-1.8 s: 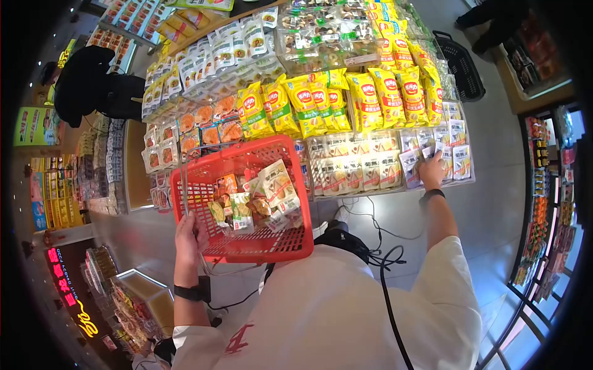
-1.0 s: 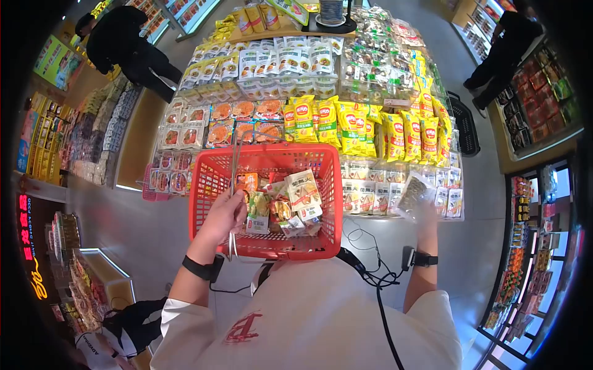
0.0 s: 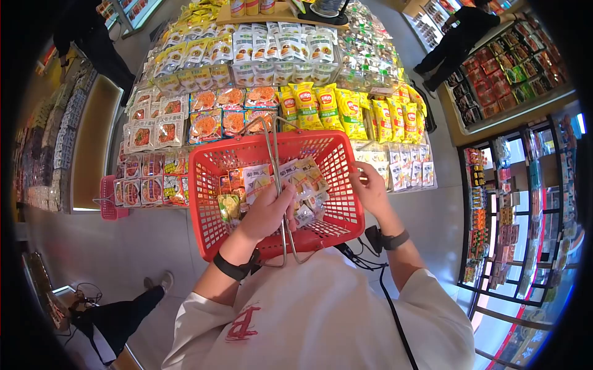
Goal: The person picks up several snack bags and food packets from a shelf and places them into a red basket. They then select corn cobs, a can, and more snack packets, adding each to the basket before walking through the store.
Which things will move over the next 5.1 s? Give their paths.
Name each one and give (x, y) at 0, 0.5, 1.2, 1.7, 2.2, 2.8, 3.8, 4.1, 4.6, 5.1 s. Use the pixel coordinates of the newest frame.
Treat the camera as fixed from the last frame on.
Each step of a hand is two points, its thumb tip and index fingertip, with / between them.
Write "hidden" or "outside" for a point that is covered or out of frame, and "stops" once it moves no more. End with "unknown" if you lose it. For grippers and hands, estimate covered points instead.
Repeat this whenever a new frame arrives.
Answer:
red shopping basket: (276, 195) (291, 189) (292, 190) (291, 192) (291, 192) (297, 192) (308, 180) (316, 172) (310, 172) (309, 167)
white and lavender snack packets: (273, 176) (288, 171) (288, 172) (289, 173) (276, 177) (294, 173) (306, 159) (314, 152) (310, 150) (307, 145)
yellow sausage snack bags: (351, 110) (346, 105) (348, 106) (370, 93) (309, 186) (290, 204) (293, 198) (298, 192) (296, 189) (294, 186)
left hand: (291, 187)/(293, 197) (293, 177)/(294, 193) (291, 184)/(292, 196) (293, 185)/(293, 199) (293, 183)/(292, 196) (293, 182)/(292, 197) (293, 179)/(293, 189) (293, 172)/(295, 186) (288, 179)/(290, 188) (292, 173)/(293, 181)
right hand: (351, 179)/(354, 166) (339, 120)/(346, 114) (332, 117)/(341, 115) (372, 118)/(376, 113) (324, 205)/(327, 194) (301, 222)/(302, 206) (348, 180)/(344, 164) (379, 83)/(386, 69) (353, 65)/(357, 52) (366, 53)/(368, 52)

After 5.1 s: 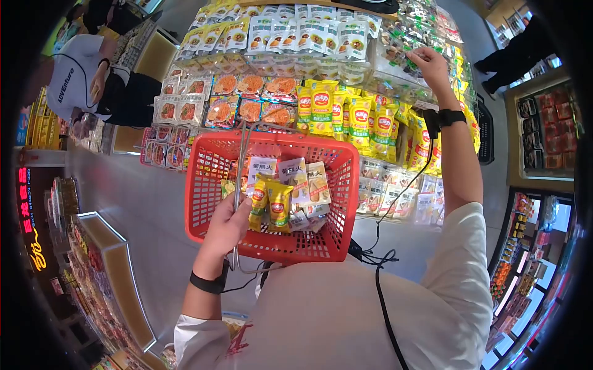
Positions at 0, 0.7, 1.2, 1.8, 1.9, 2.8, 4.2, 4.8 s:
red shopping basket: (272, 196) (264, 214) (251, 209) (196, 232) (188, 232) (144, 182) (137, 174) (135, 175)
white and lavender snack packets: (278, 171) (269, 188) (221, 207) (177, 233) (175, 230) (138, 169) (140, 157) (138, 158)
yellow sausage snack bags: (271, 203) (263, 221) (211, 219) (181, 258) (177, 256) (135, 192) (136, 181) (133, 182)
small clear and green snack packets: (410, 57) (310, 193) (250, 250) (207, 273) (208, 268) (153, 205) (154, 193) (150, 193)
blue-edged orange snack packets: hidden hidden (222, 111) (222, 111) (222, 111) (222, 111) (220, 111) (241, 93)
left hand: (249, 199)/(248, 208) (246, 206)/(251, 209) (236, 228)/(241, 226) (168, 249)/(173, 256) (151, 243)/(157, 249) (115, 184)/(117, 192) (119, 174)/(121, 185) (119, 175)/(122, 185)
right hand: (408, 55)/(412, 54) (318, 191)/(322, 178) (337, 240)/(353, 227) (281, 260)/(283, 253) (264, 254)/(269, 249) (188, 211)/(198, 209) (235, 111)/(244, 114) (244, 102)/(261, 90)

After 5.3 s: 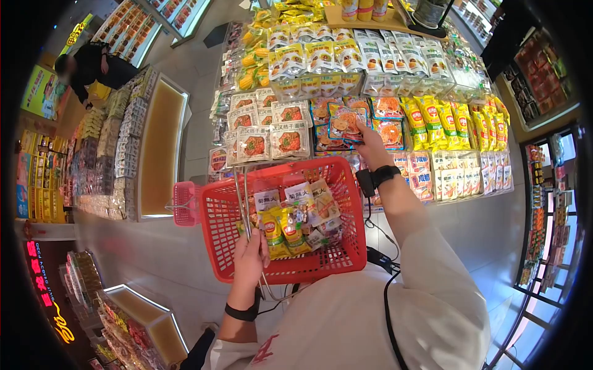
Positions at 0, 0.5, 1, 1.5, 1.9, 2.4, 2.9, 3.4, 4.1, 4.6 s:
red shopping basket: (282, 222) (281, 222) (278, 222) (267, 219) (270, 220) (270, 221) (270, 222) (279, 216) (287, 211) (294, 211)
white and lavender snack packets: (283, 198) (263, 202) (276, 197) (266, 196) (268, 195) (269, 195) (268, 196) (261, 197) (271, 189) (276, 191)
yellow sausage snack bags: (283, 231) (279, 236) (263, 224) (256, 215) (256, 213) (258, 213) (256, 214) (260, 215) (269, 211) (274, 214)
blue-edged orange snack packets: (348, 123) (316, 204) (295, 229) (279, 225) (283, 225) (285, 227) (283, 226) (297, 231) (297, 223) (303, 223)
yellow and white snack pouches: (348, 57) (348, 57) (348, 57) (322, 58) (322, 57) (335, 55) (347, 49) (308, 204) (316, 199) (322, 199)
right hand: (357, 122)/(354, 123) (340, 202)/(335, 189) (341, 91)/(353, 82) (319, 59)/(339, 56) (314, 57)/(339, 51) (329, 58)/(349, 50) (343, 54)/(346, 52) (321, 203)/(313, 183) (395, 74)/(403, 59) (396, 70)/(404, 55)

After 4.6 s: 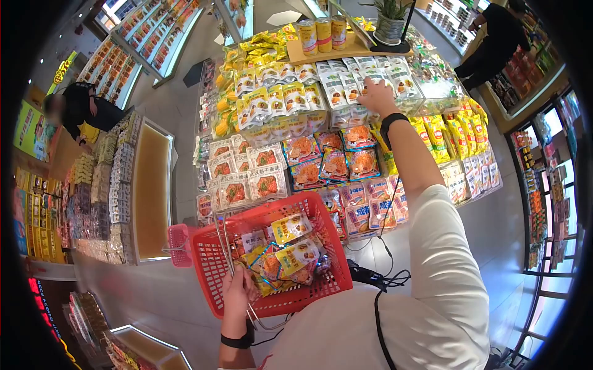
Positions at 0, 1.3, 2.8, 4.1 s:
red shopping basket: (271, 256) (267, 260) (225, 352) (114, 267)
white and lavender snack packets: (253, 240) (251, 243) (203, 359) (99, 262)
blue-edged orange snack packets: (280, 267) (275, 272) outside (117, 278)
yellow and white snack pouches: (296, 243) (293, 247) (214, 362) (103, 256)
white and green snack pouches: (374, 85) (370, 71) outside (93, 273)
left hand: (237, 265)/(245, 280) (239, 267)/(245, 280) (201, 362)/(207, 367) (97, 274)/(98, 276)
right hand: (361, 99)/(368, 81) (367, 81)/(378, 66) (293, 335)/(292, 326) (148, 276)/(151, 270)

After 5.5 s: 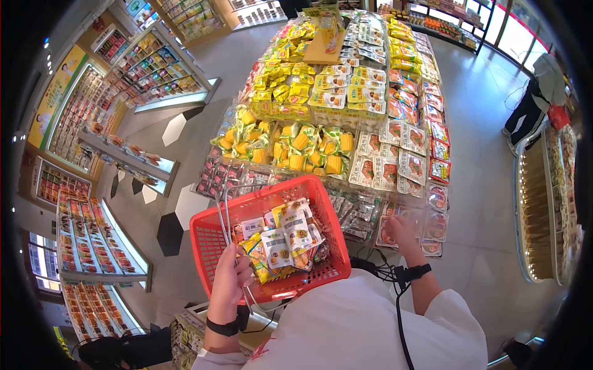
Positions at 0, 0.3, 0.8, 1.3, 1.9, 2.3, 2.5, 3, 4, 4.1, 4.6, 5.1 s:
red shopping basket: (271, 240) (245, 221) (218, 206) (229, 195) (214, 188) (209, 190) (210, 188) (213, 190) (217, 192) stops
white and lavender snack packets: (253, 227) (232, 210) (215, 189) (227, 177) (208, 172) hidden hidden hidden hidden hidden hidden hidden
blue-edged orange snack packets: (302, 259) (267, 246) (229, 232) (238, 219) (218, 211) (212, 212) hidden hidden hidden hidden hidden hidden
yellow and white snack pouches: (289, 211) (265, 203) (237, 194) (255, 182) (231, 177) (223, 180) (224, 180) hidden hidden hidden hidden hidden
white and green snack pouches: (287, 240) (258, 226) (230, 211) (242, 198) (224, 191) (219, 193) (219, 194) (215, 201) (218, 205) (217, 205) hidden hidden
packaged corn cob: hidden (333, 164) (333, 164) (331, 162) (309, 161) (214, 193) (213, 194) (226, 191) stops
left hand: (233, 245)/(239, 255) (222, 214)/(226, 221) (211, 196)/(209, 201) (215, 180)/(214, 190) (219, 174)/(217, 186) (217, 171)/(213, 184) (218, 171)/(216, 183) (219, 175)/(223, 178) (222, 175)/(224, 178) stops
right hand: (391, 218)/(388, 219) (398, 213)/(392, 213) (351, 204)/(350, 205) (326, 168)/(341, 157) (315, 161)/(319, 154) (218, 194)/(226, 172) (211, 195)/(224, 176) (226, 193)/(230, 181) (234, 186)/(233, 182) (237, 186)/(233, 183) (240, 184)/(229, 179) (230, 185)/(223, 180)

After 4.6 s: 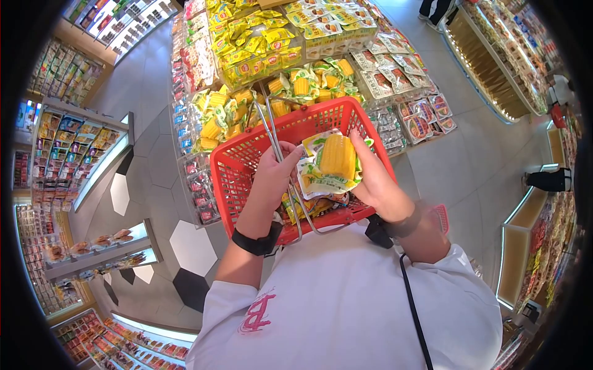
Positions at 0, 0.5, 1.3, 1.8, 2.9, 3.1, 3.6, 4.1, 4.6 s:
right hand: (355, 130)/(322, 140) (354, 136)/(323, 142) (341, 151)/(342, 144) (367, 143)/(350, 140) unknown

